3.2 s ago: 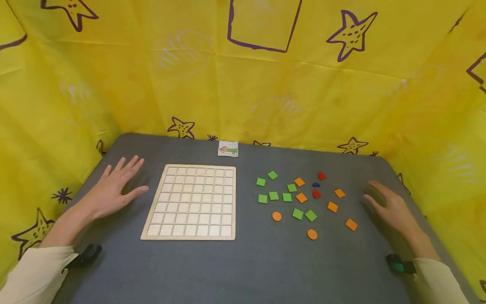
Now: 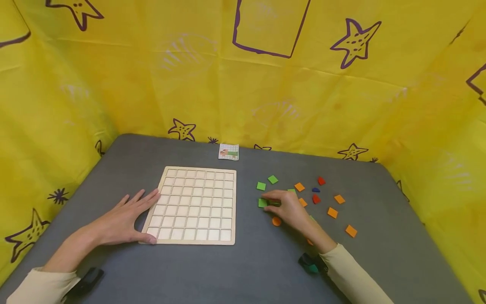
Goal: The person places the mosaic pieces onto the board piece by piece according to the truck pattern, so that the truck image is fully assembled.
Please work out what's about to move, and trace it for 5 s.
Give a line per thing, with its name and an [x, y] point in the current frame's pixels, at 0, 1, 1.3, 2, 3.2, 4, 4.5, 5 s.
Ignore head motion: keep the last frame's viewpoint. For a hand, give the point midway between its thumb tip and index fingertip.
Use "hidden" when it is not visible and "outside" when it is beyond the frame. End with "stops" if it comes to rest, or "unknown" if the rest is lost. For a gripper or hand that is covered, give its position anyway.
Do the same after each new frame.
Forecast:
green square tile: [262, 203] [260, 201] [251, 199] [231, 201] [228, 202] stops
right hand: [260, 205] [256, 203] [248, 201] [227, 203] [224, 204] [229, 199] [246, 187] [261, 182]

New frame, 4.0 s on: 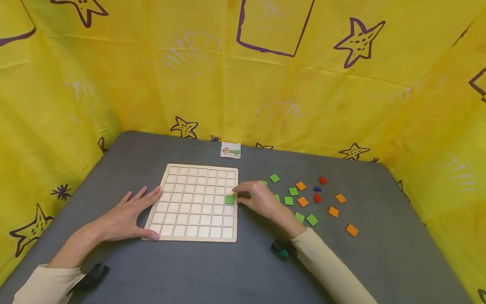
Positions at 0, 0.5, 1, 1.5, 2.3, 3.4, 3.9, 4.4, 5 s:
green square tile: [264, 183] [264, 183] [264, 183] [263, 184] [260, 186] [238, 201] [232, 208] stops
right hand: [231, 197] [248, 186] [263, 181] [260, 186] [257, 188] [235, 202] [228, 209] [226, 212] [233, 204]

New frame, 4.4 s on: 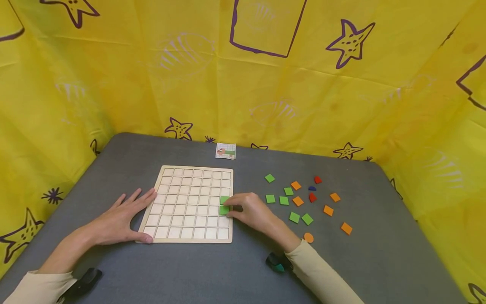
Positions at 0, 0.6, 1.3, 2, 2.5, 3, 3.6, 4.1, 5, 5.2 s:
green square tile: [270, 198] [270, 198] [270, 198] [270, 198] [270, 198] [263, 197] [246, 197] [232, 198] [216, 200] [214, 200]
right hand: [221, 212] [228, 205] [253, 199] [267, 200] [268, 201] [260, 200] [243, 199] [229, 201] [212, 202] [211, 202]

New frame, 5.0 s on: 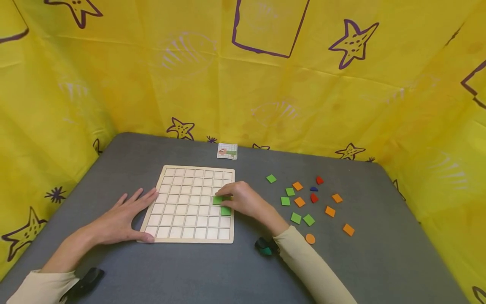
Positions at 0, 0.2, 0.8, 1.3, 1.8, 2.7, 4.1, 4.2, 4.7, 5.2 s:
green square tile: [286, 201] [286, 201] [286, 201] hidden hidden [283, 200] [221, 205] [218, 208] stops
right hand: [214, 202] [212, 202] [232, 196] [255, 195] [275, 198] [279, 202] [216, 208] [213, 209] [208, 212] [227, 203]

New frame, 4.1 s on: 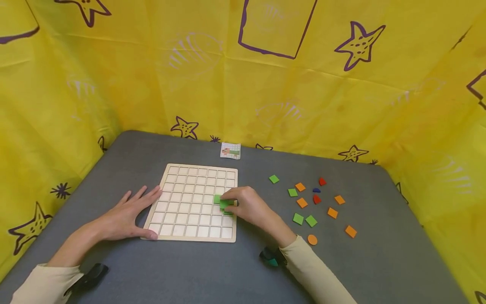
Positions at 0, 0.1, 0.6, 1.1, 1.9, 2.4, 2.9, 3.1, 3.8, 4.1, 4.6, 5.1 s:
green square tile: [298, 219] [298, 219] [298, 219] [298, 219] [298, 219] [298, 219] [298, 218] [297, 218] [271, 204] [259, 201] [236, 198] [213, 196]
right hand: [219, 207] [215, 209] [211, 211] [230, 202] [279, 205] [291, 217] [294, 222] [293, 220] [268, 206] [255, 203] [230, 201] [206, 198]

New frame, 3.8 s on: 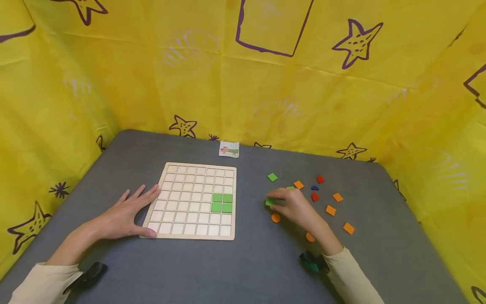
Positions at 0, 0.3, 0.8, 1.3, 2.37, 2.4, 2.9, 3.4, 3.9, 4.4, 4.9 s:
green square tile: [270, 203] [257, 200] [235, 196] [212, 195] [206, 196] stops
green square tile: [273, 177] [273, 177] [273, 177] [273, 177] [273, 177] [273, 177] [272, 176] [272, 176] [271, 176] [248, 176] [223, 180]
right hand: [266, 204] [253, 202] [229, 200] [205, 197] [203, 197] [204, 197] [238, 179] [264, 173] [267, 176] [245, 176] [217, 180]

